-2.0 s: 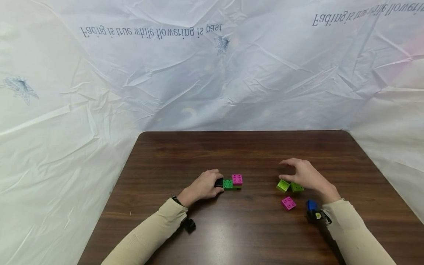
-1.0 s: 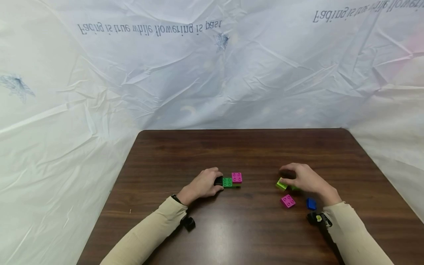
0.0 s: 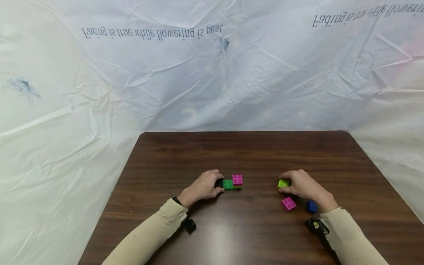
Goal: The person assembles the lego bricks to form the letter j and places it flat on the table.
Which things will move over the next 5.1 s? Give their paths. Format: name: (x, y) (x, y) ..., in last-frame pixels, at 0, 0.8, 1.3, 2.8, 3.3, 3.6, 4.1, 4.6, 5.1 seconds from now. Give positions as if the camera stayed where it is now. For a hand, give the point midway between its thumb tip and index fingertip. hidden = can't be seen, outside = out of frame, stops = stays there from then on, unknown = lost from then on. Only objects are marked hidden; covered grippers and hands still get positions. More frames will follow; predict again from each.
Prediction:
lime green square brick: (284, 184) (279, 181) (274, 176) (252, 166) (244, 167) (240, 169) (239, 174) stops
right hand: (281, 186) (277, 183) (273, 178) (250, 168) (241, 170) (237, 171) (235, 176) (235, 180) (235, 180)

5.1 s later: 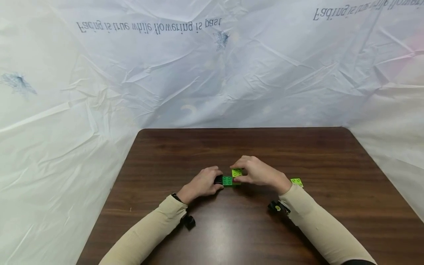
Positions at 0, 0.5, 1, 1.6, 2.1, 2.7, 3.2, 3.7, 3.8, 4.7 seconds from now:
right hand: (234, 176) (233, 176) (233, 176) (233, 176) (233, 176) (233, 176) (233, 176) (242, 167) (245, 166) (267, 160)

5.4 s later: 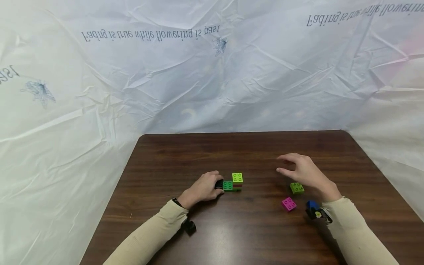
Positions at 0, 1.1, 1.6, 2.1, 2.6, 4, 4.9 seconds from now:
lime green square brick: (297, 188) (297, 188) (297, 188) (297, 188) (297, 188) (295, 186) (291, 181)
right hand: (280, 166) (281, 173) (288, 180) (289, 183) (289, 184) (293, 189) (292, 183)

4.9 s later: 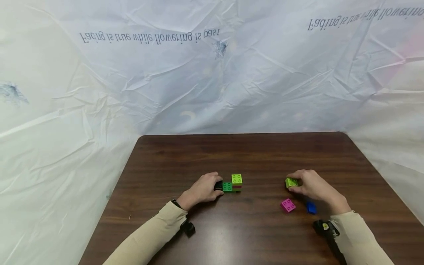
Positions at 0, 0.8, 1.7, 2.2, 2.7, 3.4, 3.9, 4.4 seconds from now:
lime green square brick: (291, 183) (282, 174) (267, 168) (262, 167) (256, 168) (249, 168) (245, 169) (240, 173)
right hand: (292, 185) (281, 176) (266, 170) (261, 170) (254, 170) (246, 171) (242, 172) (237, 176)

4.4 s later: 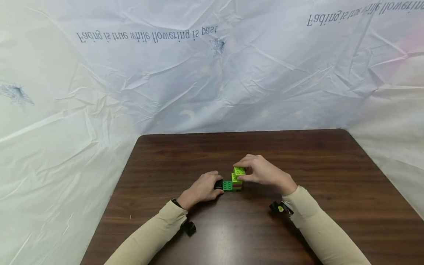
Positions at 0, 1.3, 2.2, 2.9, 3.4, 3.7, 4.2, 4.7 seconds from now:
right hand: (237, 175) (234, 178) (234, 179) (233, 179) (233, 179) (233, 179) (237, 174) (246, 169)

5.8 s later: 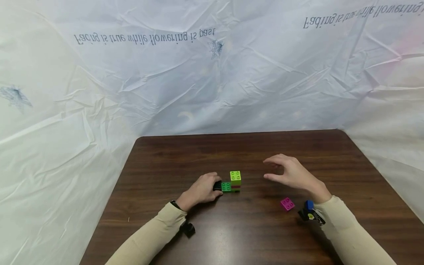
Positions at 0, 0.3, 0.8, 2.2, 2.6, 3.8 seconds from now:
right hand: (267, 171) (273, 175) (277, 185) (285, 203) (284, 205) (286, 209)

